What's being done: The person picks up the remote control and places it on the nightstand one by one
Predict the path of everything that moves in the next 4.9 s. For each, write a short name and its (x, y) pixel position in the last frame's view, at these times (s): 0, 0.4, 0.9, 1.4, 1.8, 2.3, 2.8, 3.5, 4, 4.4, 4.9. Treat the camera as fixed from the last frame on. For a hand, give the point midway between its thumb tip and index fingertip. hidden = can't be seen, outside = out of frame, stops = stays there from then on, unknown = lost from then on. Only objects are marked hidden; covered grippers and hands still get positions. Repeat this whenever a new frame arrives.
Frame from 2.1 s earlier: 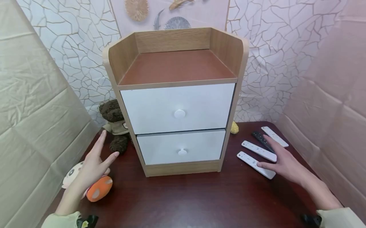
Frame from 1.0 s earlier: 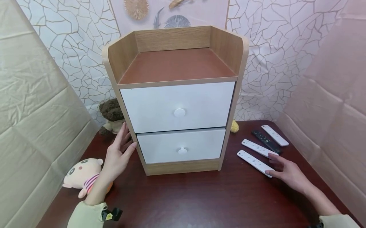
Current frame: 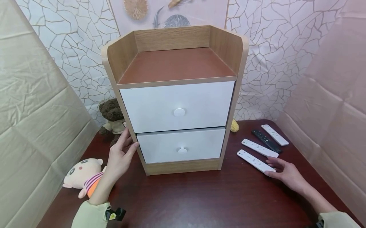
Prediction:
white remote control: (256, 163) (256, 163) (255, 163) (255, 163) (256, 162) (259, 161) (261, 153) (265, 142) (267, 133) (270, 125) (275, 117)
right hand: (267, 164) (266, 165) (267, 168) (267, 168) (268, 167) (271, 165) (274, 159) (278, 148) (280, 139) (283, 131) (289, 124)

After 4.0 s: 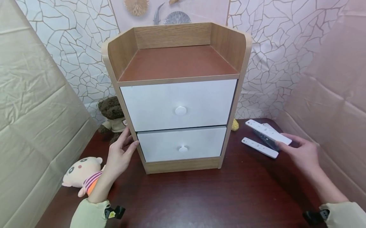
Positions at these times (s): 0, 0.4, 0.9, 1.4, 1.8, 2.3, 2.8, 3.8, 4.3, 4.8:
white remote control: (268, 132) (271, 124) (277, 116) (282, 108) (287, 100) (289, 95) (291, 91) (261, 83) (241, 76) (222, 68)
right hand: (281, 138) (284, 130) (290, 123) (297, 117) (304, 109) (305, 105) (308, 101) (283, 92) (263, 86) (241, 75)

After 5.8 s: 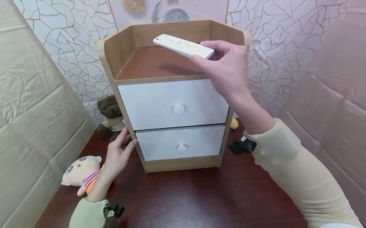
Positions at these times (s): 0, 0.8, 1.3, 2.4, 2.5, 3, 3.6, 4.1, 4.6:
white remote control: (182, 46) (171, 45) (166, 52) (160, 57) (159, 57) (159, 58) (155, 58) (154, 59) (152, 59)
right hand: (199, 53) (185, 48) (179, 54) (173, 62) (173, 62) (175, 64) (167, 67) (165, 68) (162, 66)

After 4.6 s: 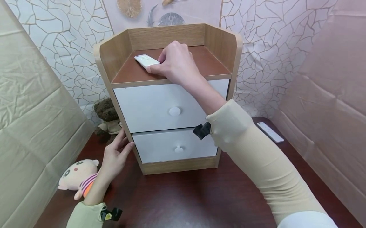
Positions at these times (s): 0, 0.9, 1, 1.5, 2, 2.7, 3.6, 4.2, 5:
right hand: (157, 69) (166, 63) (171, 60) (211, 67) (256, 93) (277, 118) (274, 139) (273, 145) (267, 147)

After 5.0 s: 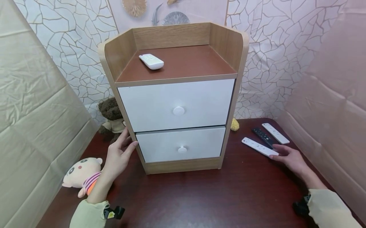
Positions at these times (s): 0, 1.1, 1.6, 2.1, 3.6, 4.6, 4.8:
white remote control: (260, 148) (261, 148) (263, 147) (264, 144) (270, 114) (285, 99) (289, 97)
right hand: (273, 149) (272, 152) (274, 150) (277, 146) (283, 120) (304, 107) (308, 106)

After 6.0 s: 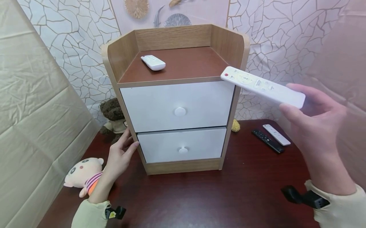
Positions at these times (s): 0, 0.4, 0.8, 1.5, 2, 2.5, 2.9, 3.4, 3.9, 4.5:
white remote control: (262, 86) (246, 79) (226, 73) (203, 59) (196, 58) (192, 52) (188, 54) (185, 55) (179, 59) (175, 58)
right hand: (287, 96) (270, 87) (249, 81) (222, 67) (211, 63) (205, 56) (200, 53) (194, 56) (191, 67) (184, 66)

